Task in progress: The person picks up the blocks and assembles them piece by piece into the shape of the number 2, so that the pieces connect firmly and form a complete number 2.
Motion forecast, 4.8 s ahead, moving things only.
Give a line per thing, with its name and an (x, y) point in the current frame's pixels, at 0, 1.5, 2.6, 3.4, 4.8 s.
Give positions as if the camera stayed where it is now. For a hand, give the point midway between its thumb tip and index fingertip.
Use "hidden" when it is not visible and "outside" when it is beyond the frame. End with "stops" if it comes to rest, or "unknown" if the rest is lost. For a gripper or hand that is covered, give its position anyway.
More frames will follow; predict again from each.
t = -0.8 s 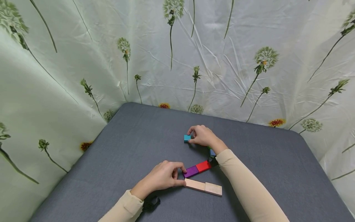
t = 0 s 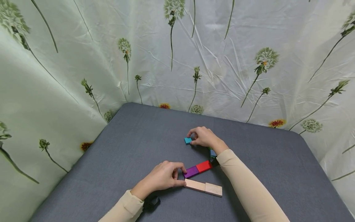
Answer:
left hand: (185, 181) (185, 181) (185, 181) (183, 176) (177, 171)
right hand: (187, 141) (188, 141) (198, 135) (210, 141) (203, 142)

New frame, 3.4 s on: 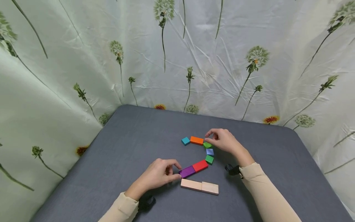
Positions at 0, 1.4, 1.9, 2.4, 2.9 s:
left hand: (179, 176) (173, 172) stops
right hand: (205, 140) (198, 142) (198, 141) (187, 140) (184, 141)

